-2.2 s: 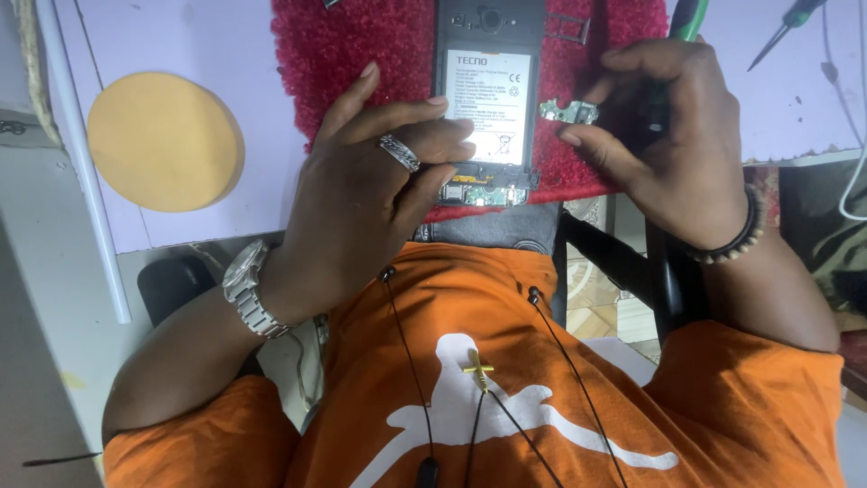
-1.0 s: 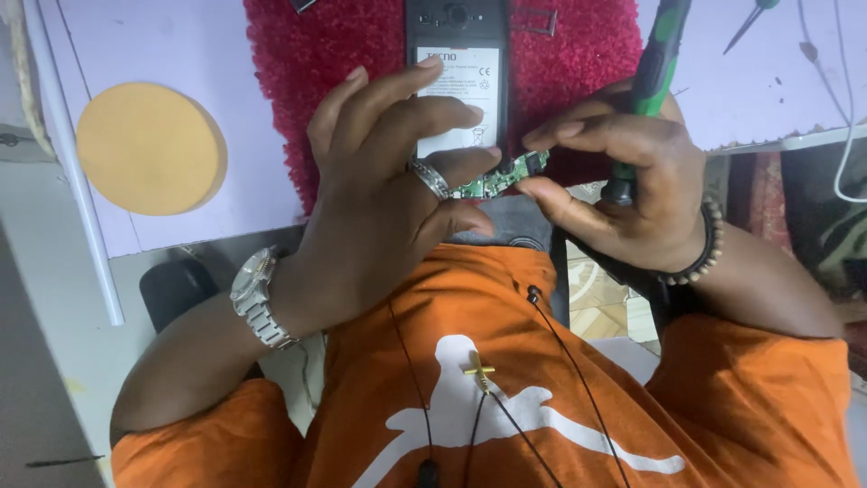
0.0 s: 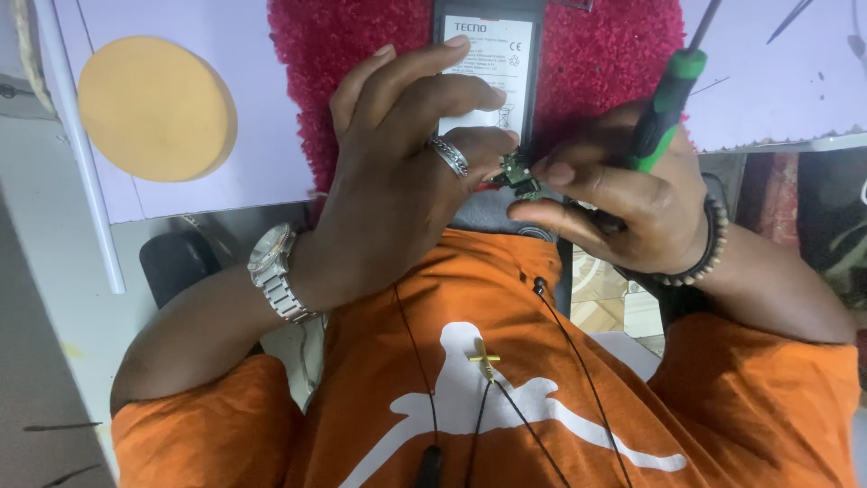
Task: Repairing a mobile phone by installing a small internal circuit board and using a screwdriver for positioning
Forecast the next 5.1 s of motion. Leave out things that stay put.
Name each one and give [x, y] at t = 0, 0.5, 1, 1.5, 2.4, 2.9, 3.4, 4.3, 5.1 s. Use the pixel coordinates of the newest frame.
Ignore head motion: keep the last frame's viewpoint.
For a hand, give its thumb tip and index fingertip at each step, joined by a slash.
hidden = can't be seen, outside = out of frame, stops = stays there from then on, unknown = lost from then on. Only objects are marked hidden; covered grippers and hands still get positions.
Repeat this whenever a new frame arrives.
small green circuit board: [516, 174] [522, 165] [532, 168] [526, 166] [536, 134] [531, 134] [526, 138] [538, 169] [510, 177]
green and black screwdriver: [665, 108] [674, 97] [662, 91] [662, 89] [683, 53] [675, 54] [644, 64] [639, 56] [639, 67]
left hand: [501, 154]/[502, 149] [500, 152]/[481, 165] [510, 181]/[502, 176] [481, 129]/[493, 144] [448, 128]/[465, 112] [469, 142]/[458, 141] [489, 155]/[495, 128] [531, 208]/[496, 196] [519, 207]/[490, 168]
right hand: [511, 217]/[567, 191] [546, 176]/[561, 177] [531, 195]/[574, 169] [534, 187]/[575, 170] [549, 153]/[597, 137] [548, 153]/[591, 138] [542, 151]/[566, 154] [558, 155]/[597, 124] [545, 184]/[595, 145]

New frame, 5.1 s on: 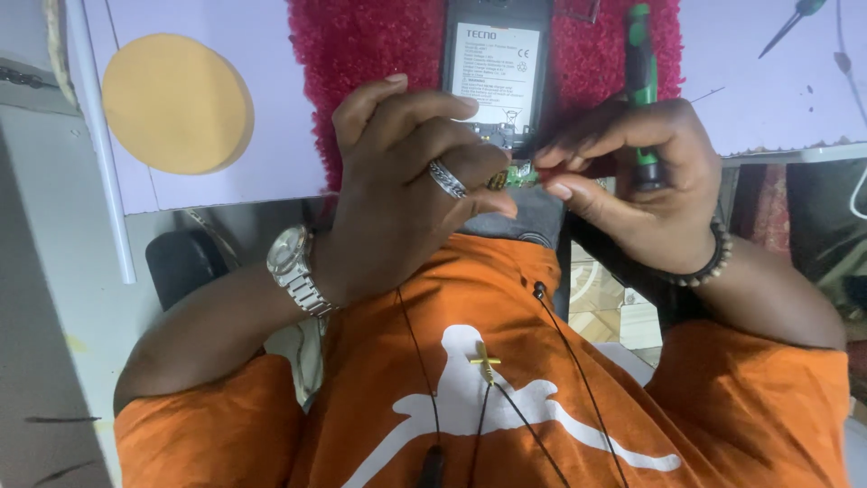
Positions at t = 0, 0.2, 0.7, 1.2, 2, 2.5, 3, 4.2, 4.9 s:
small green circuit board: [516, 176] [507, 171] [503, 167] [506, 170] [520, 151] [501, 168] [502, 168] [527, 176] [507, 168]
green and black screwdriver: [641, 73] [659, 75] [652, 81] [652, 82] [669, 71] [634, 91] [634, 89] [658, 90] [689, 113]
left hand: [525, 205]/[498, 166] [520, 201]/[492, 157] [519, 194]/[488, 145] [522, 206]/[492, 153] [445, 132]/[438, 114] [474, 197]/[466, 154] [475, 178]/[464, 158] [503, 171]/[522, 142] [498, 187]/[525, 140]
right hand: [550, 184]/[598, 146] [533, 211]/[591, 160] [525, 203]/[581, 164] [527, 191]/[572, 162] [538, 175]/[597, 146] [519, 187]/[558, 169] [516, 188]/[566, 164] [524, 197]/[573, 171] [511, 200]/[572, 184]

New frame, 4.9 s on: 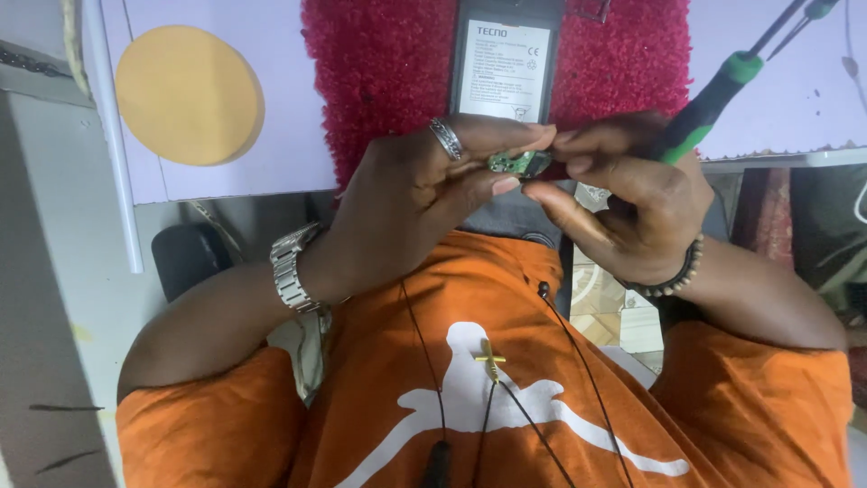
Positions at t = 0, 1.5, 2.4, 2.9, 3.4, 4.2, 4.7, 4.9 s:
small green circuit board: [519, 164] [533, 145] [520, 156] [511, 162] [514, 163] [522, 164] stops
green and black screwdriver: [702, 111] [684, 68] [653, 81] [636, 87] [641, 85] [647, 81] stops
left hand: [511, 182]/[539, 135] [457, 130]/[450, 104] [481, 147]/[458, 151] [479, 153]/[473, 151] [478, 149]/[462, 151] [470, 152]/[460, 153] [465, 139]/[459, 138] [456, 129]/[457, 116]
right hand: [520, 197]/[582, 181] [541, 170]/[596, 144] [528, 179]/[568, 158] [519, 184]/[560, 160] [521, 182]/[557, 162] [536, 184]/[578, 158] [532, 187]/[580, 156] [533, 186]/[567, 164]

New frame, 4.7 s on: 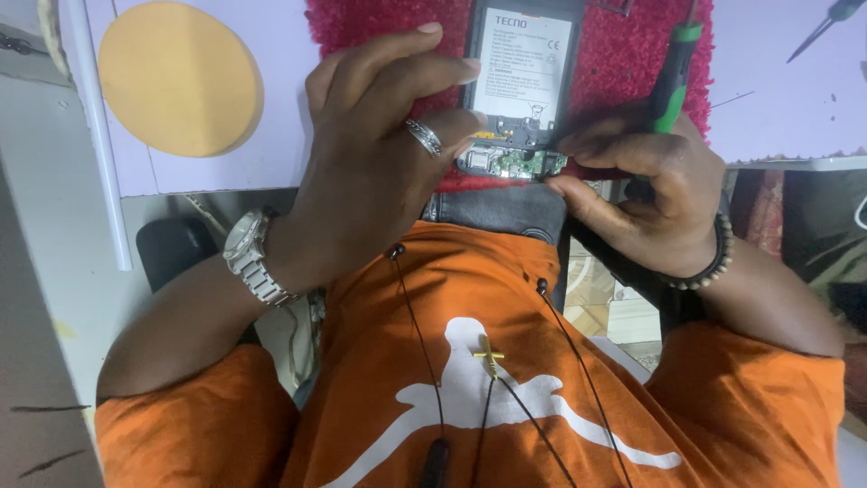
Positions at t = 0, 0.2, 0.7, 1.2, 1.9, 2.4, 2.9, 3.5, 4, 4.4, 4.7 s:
small green circuit board: [534, 163] [534, 163] [532, 163] [530, 166] [541, 166] [535, 168] [533, 166] [531, 167] [557, 159] [564, 148] [561, 149]
green and black screwdriver: [672, 80] [671, 82] [668, 82] [663, 88] [673, 77] [659, 77] [656, 81] [653, 88] [697, 62] [708, 61] [706, 61]
left hand: [476, 135]/[471, 134] [467, 124]/[469, 111] [470, 120]/[464, 119] [489, 189]/[482, 152] [483, 187]/[471, 119] [475, 139]/[458, 104] [477, 143]/[461, 118] [474, 142]/[464, 111] stops
right hand: [544, 187]/[596, 157] [544, 186]/[580, 164] [542, 183]/[587, 161] [542, 187]/[567, 173] [554, 190]/[601, 154] [544, 191]/[569, 168] [545, 187]/[573, 167] [541, 186]/[563, 175] [576, 181]/[705, 141] [570, 173]/[627, 135] [567, 176]/[627, 135]

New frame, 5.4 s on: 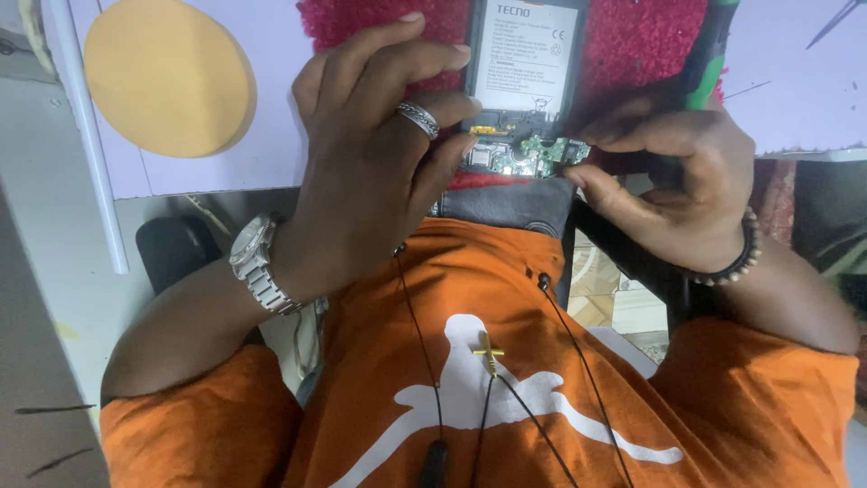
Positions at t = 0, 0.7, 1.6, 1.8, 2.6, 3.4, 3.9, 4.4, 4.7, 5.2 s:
small green circuit board: [555, 150] [590, 136] [577, 142] [568, 147] [542, 161] [540, 161] [537, 162] [535, 163] [549, 161] [560, 173]
green and black screwdriver: [706, 57] [723, 32] [714, 35] [708, 42] [697, 81] [691, 85] [696, 93] [693, 108] [711, 74] [783, 93]
left hand: [469, 132]/[469, 114] [470, 128]/[470, 114] [472, 131]/[471, 114] [472, 127]/[470, 114] [471, 130]/[469, 116] [472, 129]/[469, 116] [474, 130]/[469, 118] [472, 131]/[470, 114] [476, 133]/[481, 117] [518, 175]/[522, 168]
right hand: [564, 176]/[626, 139] [614, 156]/[677, 102] [590, 159]/[654, 109] [584, 166]/[645, 118] [551, 183]/[606, 157] [552, 185]/[602, 162] [547, 181]/[583, 177] [544, 186]/[580, 182] [568, 180]/[624, 152] [575, 194]/[641, 180]

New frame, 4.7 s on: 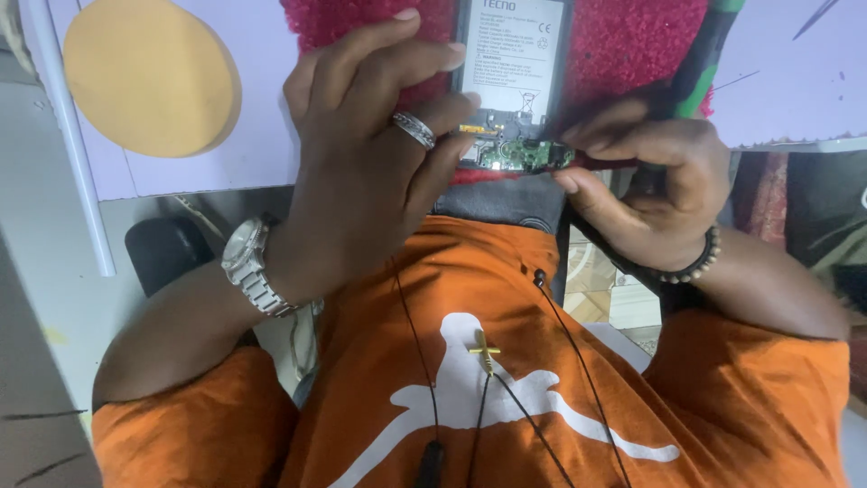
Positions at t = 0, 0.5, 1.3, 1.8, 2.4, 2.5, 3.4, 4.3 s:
small green circuit board: [539, 156] [549, 167] [542, 199] [544, 197] [610, 86] [609, 74] [592, 116] [627, 69]
green and black screwdriver: [698, 65] [769, 83] [704, 267] [702, 255] [803, 64] [794, 39] [785, 94] [810, 10]
left hand: [464, 128]/[469, 111] [506, 170]/[511, 162] [507, 178]/[515, 175] [511, 176]/[516, 174] [466, 136]/[471, 135] [470, 134]/[473, 133] [460, 132]/[455, 102] [458, 133]/[448, 130]
right hand: [559, 174]/[613, 145] [565, 189]/[630, 173] [555, 215]/[572, 219] [561, 203]/[586, 236] [624, 107]/[670, 111] [623, 99]/[665, 88] [607, 131]/[649, 137] [641, 82]/[696, 59]

